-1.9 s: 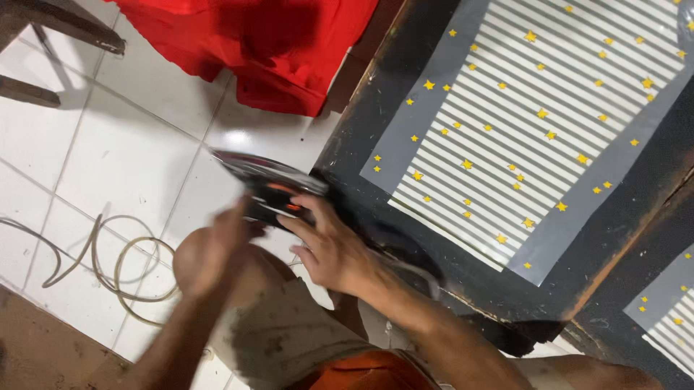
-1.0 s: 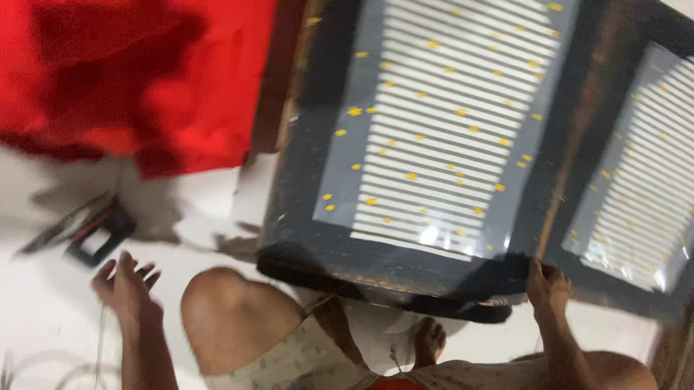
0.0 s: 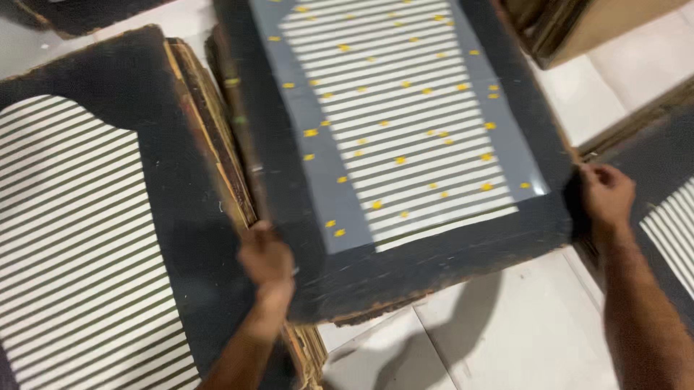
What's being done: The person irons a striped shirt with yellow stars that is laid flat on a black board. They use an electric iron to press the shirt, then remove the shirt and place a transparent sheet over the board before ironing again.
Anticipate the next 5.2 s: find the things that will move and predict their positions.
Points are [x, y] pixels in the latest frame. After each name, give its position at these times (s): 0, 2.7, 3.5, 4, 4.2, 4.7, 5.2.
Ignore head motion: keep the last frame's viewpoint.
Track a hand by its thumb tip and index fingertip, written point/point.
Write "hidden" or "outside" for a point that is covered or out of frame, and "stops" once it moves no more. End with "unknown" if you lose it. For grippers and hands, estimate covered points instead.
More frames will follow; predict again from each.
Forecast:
black board with striped sleeve and star film: [390, 119] [619, 60] stops
transparent sheet with yellow stars: hidden outside [535, 69] outside outside [415, 95] [402, 88]
left hand: [257, 226]/[268, 228] outside [463, 242]/[438, 271] outside [368, 110]/[345, 78] [364, 233]/[361, 269] [364, 231]/[350, 199]
right hand: [576, 164]/[577, 167] [499, 161]/[472, 123] outside outside [669, 56]/[588, 41] [506, 163]/[491, 149] [502, 184]/[492, 149]

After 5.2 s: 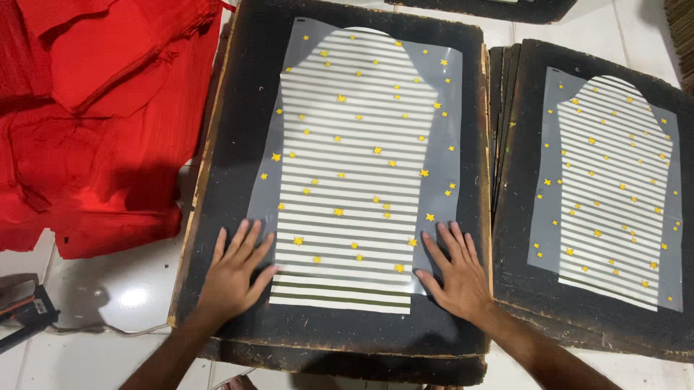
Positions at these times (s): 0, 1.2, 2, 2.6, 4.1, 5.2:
transparent sheet with yellow stars: [358, 155] [356, 173] [352, 175] [350, 172] [351, 164] [351, 164]
left hand: [275, 268]/[274, 236] [254, 247]/[258, 226] [250, 249]/[250, 226] [249, 247]/[248, 230] [243, 243]/[245, 218] [251, 247]/[251, 215]
right hand: [418, 272]/[422, 237] [446, 253]/[449, 227] [439, 263]/[443, 233] [431, 268]/[433, 235] [446, 257]/[440, 240] [453, 252]/[448, 234]

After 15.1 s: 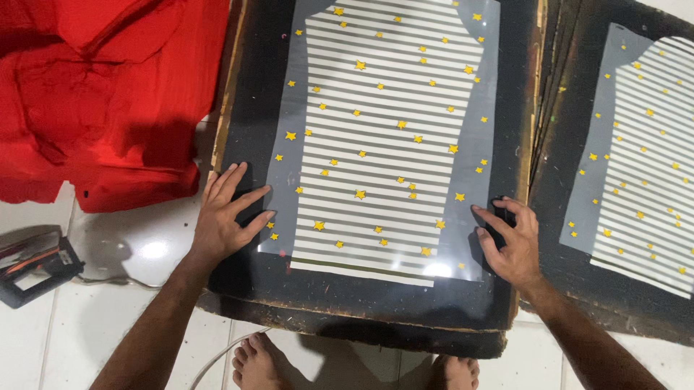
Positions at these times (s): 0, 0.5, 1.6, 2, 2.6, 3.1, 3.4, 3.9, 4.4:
black electric iron: [38, 266] [38, 266] [26, 266] [24, 305] [282, 227] [295, 202] [308, 192] [313, 186] [300, 194]
left hand: [271, 212]/[269, 190] [272, 214]/[270, 191] [49, 271]/[29, 290] outside [231, 248]/[229, 250] [265, 218]/[263, 203] [264, 212]/[265, 202] [279, 210]/[272, 186] [269, 222]/[270, 206]

